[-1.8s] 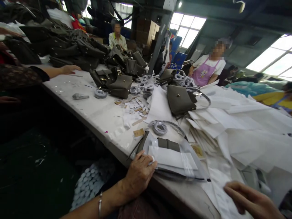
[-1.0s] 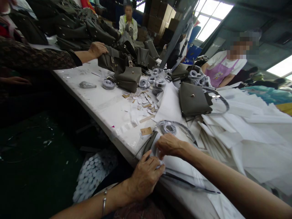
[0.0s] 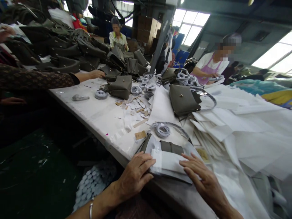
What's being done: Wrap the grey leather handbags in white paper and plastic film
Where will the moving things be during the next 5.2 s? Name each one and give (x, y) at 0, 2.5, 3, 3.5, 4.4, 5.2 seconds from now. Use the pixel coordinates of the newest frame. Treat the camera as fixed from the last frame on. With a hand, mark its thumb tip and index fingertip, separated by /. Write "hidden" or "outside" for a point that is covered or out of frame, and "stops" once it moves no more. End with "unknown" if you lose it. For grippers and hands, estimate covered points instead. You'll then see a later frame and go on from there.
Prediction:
grey handbag wrapped in paper and film: (168, 158) hidden hidden (167, 152) (166, 155) (166, 155)
small paper strip: hidden (139, 123) (139, 123) (143, 122) (166, 145) (168, 128)
left hand: (152, 176)/(156, 162) (131, 127)/(130, 118) (126, 105)/(128, 98) (142, 123)/(138, 123) (165, 144)/(162, 143) (165, 126)/(162, 123)

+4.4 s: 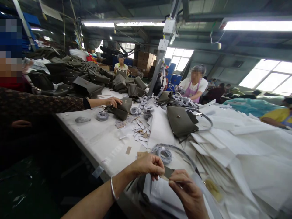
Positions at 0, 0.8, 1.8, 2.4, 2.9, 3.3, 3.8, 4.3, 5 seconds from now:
coiled wrapped strap: (163, 155) (163, 155) (169, 154) (169, 157) (169, 155) (169, 159) (169, 156) (172, 164) (171, 165)
small paper strip: (167, 173) (169, 152) (169, 144) (168, 152) (169, 151) (170, 147) (171, 142) (173, 149) (173, 153)
left hand: (166, 172)/(163, 171) (165, 149)/(163, 146) (167, 146)/(167, 145) (169, 150)/(168, 145) (169, 138)/(164, 148) (173, 146)/(169, 148) (170, 145)/(169, 146) (172, 152)/(171, 152) (170, 155)/(173, 153)
right hand: (171, 183)/(171, 184) (175, 157)/(174, 157) (174, 147)/(171, 149) (170, 149)/(167, 149) (172, 147)/(167, 145) (173, 151)/(168, 149) (174, 150)/(172, 150) (174, 151)/(174, 152) (175, 153)/(175, 154)

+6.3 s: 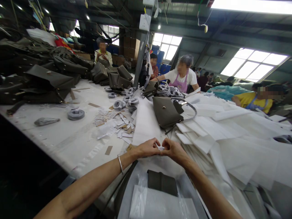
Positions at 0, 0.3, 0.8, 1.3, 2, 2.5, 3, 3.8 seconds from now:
grey handbag wrapped in paper and film: (157, 193) (157, 193) (171, 206) (183, 218) outside (183, 218) (166, 214) (146, 200)
small paper strip: (161, 148) (161, 148) (157, 150) (160, 155) (161, 159) (161, 158) (159, 160) (158, 154)
left hand: (161, 154)/(160, 147) (158, 154)/(158, 147) (157, 150)/(156, 145) (161, 154)/(157, 147) (162, 158)/(158, 151) (162, 158)/(158, 151) (158, 160)/(157, 154) (156, 158)/(157, 152)
right hand: (161, 152)/(163, 149) (161, 154)/(162, 148) outside unknown

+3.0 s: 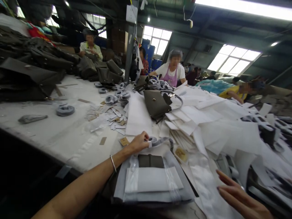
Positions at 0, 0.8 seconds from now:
right hand: (222, 195)/(222, 193) (150, 142)/(150, 141)

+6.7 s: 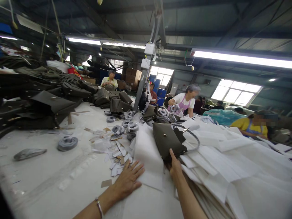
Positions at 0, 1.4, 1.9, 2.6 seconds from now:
grey handbag with gold clasp: (168, 140) outside outside outside
left hand: (138, 184)/(145, 169) (139, 166)/(141, 164) outside outside
right hand: (170, 148)/(170, 150) outside outside outside

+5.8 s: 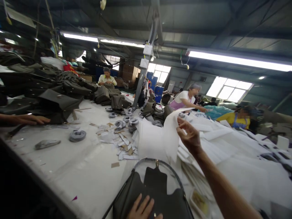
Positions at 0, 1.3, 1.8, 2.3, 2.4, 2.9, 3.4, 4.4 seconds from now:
white wrapping sheet: (171, 133) (157, 212) (160, 204) (159, 205) (160, 204) (157, 204) (157, 210) (160, 214)
right hand: (178, 129)/(179, 131) outside (161, 218)/outside outside outside (159, 195)/(158, 203) (159, 196)/(157, 192) (164, 185)/(170, 169)

